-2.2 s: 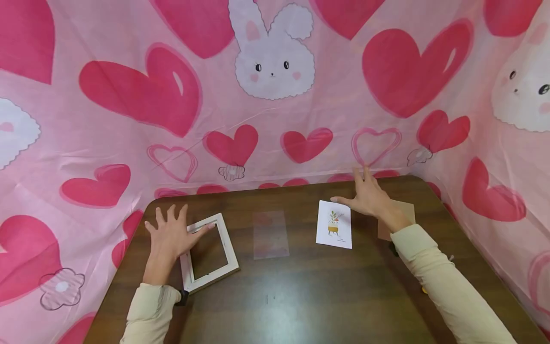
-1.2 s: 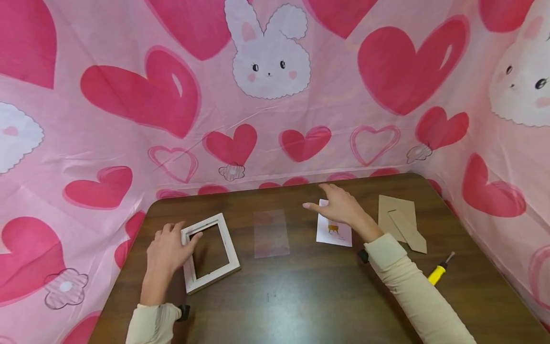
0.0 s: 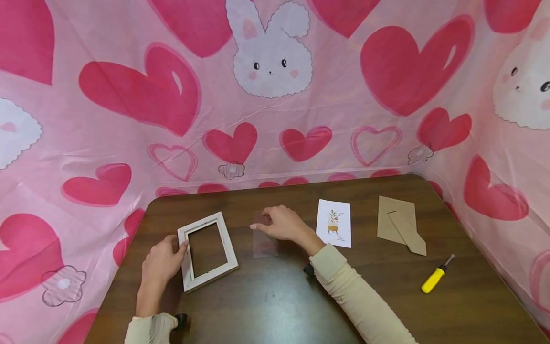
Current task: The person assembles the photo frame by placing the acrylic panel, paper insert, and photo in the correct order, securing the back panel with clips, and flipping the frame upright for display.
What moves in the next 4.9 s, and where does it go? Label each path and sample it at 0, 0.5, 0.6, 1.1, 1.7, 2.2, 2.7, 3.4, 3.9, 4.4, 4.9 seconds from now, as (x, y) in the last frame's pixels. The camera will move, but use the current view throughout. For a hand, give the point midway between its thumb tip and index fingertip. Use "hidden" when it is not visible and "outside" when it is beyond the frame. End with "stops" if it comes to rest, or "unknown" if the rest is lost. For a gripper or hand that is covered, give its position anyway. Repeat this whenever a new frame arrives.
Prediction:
white wooden photo frame: (207, 250) (207, 250) (207, 250) (207, 253) (208, 253) (215, 249) (232, 248) (261, 248) (283, 262) (301, 276) (312, 286)
left hand: (177, 244) (182, 249) (182, 251) (182, 254) (181, 259) (187, 250) (205, 251) (235, 246) (257, 260) (274, 274) (286, 283)
right hand: (256, 225) (234, 241) (230, 244) (221, 243) (223, 244) (231, 240) (249, 237) (279, 242) (304, 257) (323, 272) (334, 283)

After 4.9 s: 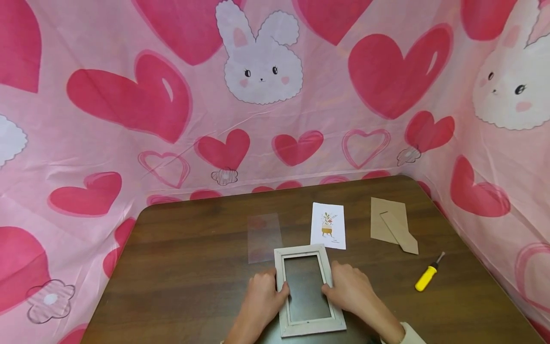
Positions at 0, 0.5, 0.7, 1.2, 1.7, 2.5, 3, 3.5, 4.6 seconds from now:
left hand: (282, 287) (285, 289) (286, 290) (287, 289) (279, 282) (255, 246) (239, 231) (241, 226) (242, 228)
right hand: (330, 285) (333, 288) (333, 289) (332, 289) (330, 284) (307, 248) (288, 225) (276, 222) (272, 219)

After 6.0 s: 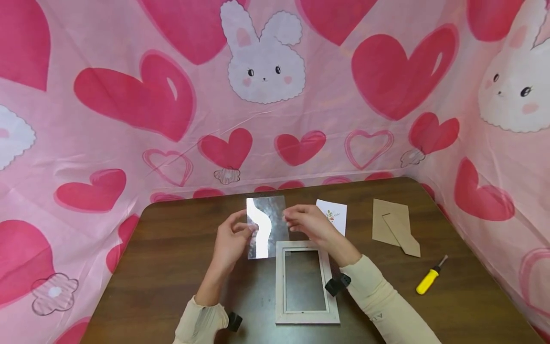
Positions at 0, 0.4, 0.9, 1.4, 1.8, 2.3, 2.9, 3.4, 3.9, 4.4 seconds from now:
clear acrylic panel: (267, 227) (281, 243) (299, 266) (304, 279) (304, 279) (306, 281) (306, 281) stops
left hand: (250, 221) (264, 238) (283, 260) (287, 269) (284, 269) (284, 268) (282, 267) (281, 274) (280, 278) (282, 280)
right hand: (284, 216) (296, 233) (313, 257) (321, 270) (318, 270) (320, 272) (325, 271) (322, 272) (320, 273) (317, 278)

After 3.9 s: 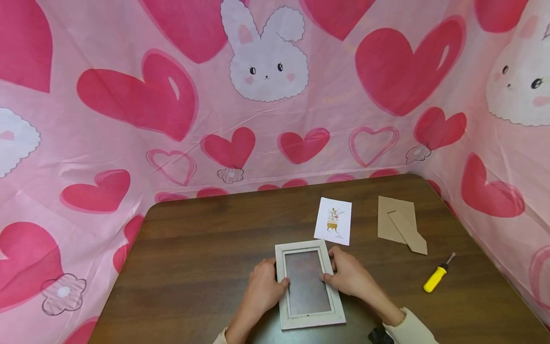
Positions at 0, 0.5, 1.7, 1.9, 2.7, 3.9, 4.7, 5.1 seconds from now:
left hand: (285, 277) (286, 278) (293, 283) (292, 282) (291, 281) (285, 268) (297, 231) (300, 216)
right hand: (324, 272) (322, 276) (319, 282) (316, 279) (319, 280) (322, 268) (344, 235) (356, 222)

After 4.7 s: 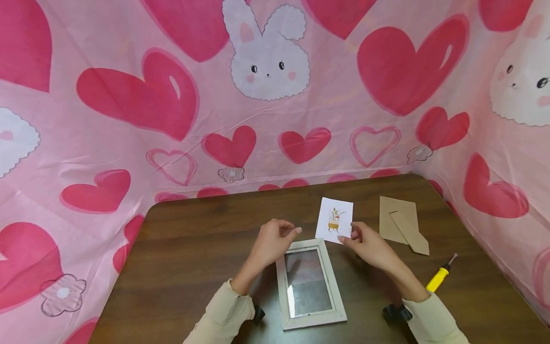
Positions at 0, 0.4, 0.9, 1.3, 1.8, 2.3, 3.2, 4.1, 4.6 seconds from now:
white photo with potted plant print: (334, 221) (334, 221) (334, 221) (335, 221) (331, 216) (326, 213) (311, 245) (306, 250) (302, 256)
left hand: (299, 232) (302, 216) (309, 209) (315, 204) (325, 211) (316, 208) (307, 243) (298, 245) (287, 252)
right hand: (346, 235) (357, 223) (362, 211) (355, 210) (345, 207) (341, 212) (315, 247) (315, 247) (316, 256)

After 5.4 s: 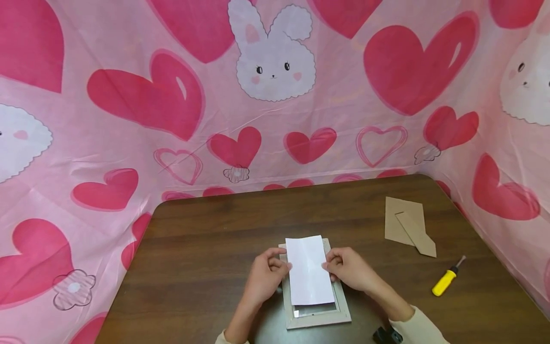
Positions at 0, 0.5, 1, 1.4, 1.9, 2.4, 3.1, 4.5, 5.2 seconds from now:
white photo with potted plant print: (309, 270) (311, 275) (312, 278) (313, 281) (312, 282) (312, 281) (313, 274) stops
left hand: (289, 262) (290, 264) (290, 271) (290, 272) (290, 272) (288, 268) (288, 260) (288, 260) (306, 238)
right hand: (324, 272) (325, 274) (327, 273) (327, 273) (331, 274) (330, 270) (331, 265) (331, 263) (344, 255)

